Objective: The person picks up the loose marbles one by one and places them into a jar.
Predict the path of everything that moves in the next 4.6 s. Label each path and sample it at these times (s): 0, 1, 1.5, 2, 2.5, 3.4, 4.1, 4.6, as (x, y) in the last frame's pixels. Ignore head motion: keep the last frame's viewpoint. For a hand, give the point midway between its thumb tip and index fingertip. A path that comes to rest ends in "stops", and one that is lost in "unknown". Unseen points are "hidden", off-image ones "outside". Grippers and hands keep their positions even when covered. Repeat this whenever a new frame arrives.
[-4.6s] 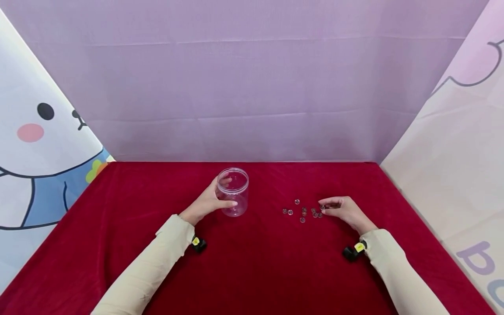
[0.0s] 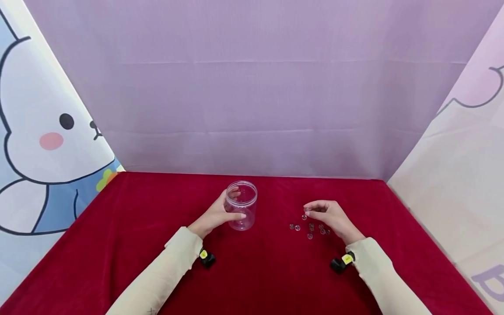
clear glass marble: (306, 210) (292, 204) (286, 201) (282, 196) (278, 192) (268, 190) (262, 188) (258, 187)
right hand: (304, 211) (290, 205) (283, 202) (280, 198) (275, 194) (265, 191) (259, 188) (254, 188)

